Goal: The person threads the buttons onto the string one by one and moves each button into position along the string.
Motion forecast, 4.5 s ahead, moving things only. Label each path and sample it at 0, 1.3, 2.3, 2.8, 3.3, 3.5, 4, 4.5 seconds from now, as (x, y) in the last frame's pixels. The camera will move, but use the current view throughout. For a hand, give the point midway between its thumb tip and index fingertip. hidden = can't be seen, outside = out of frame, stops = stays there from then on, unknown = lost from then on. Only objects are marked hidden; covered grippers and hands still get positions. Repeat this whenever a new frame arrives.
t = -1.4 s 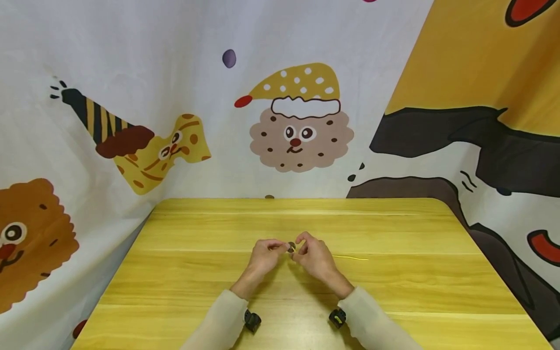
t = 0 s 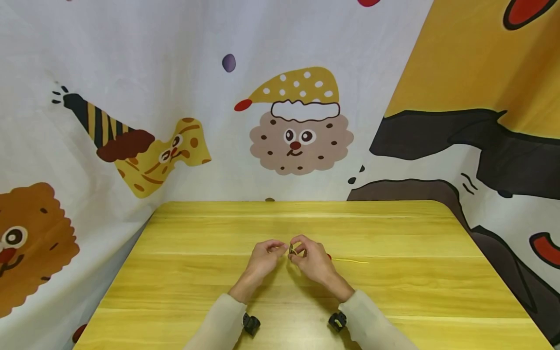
round dark brown button: (291, 250) (291, 250) (292, 251) (295, 255) (297, 256) (299, 257) stops
left hand: (288, 247) (288, 249) (287, 247) (287, 248) (286, 248) (284, 249) (277, 253) (271, 256)
right hand: (291, 251) (292, 253) (293, 254) (295, 259) (299, 259) (300, 260) stops

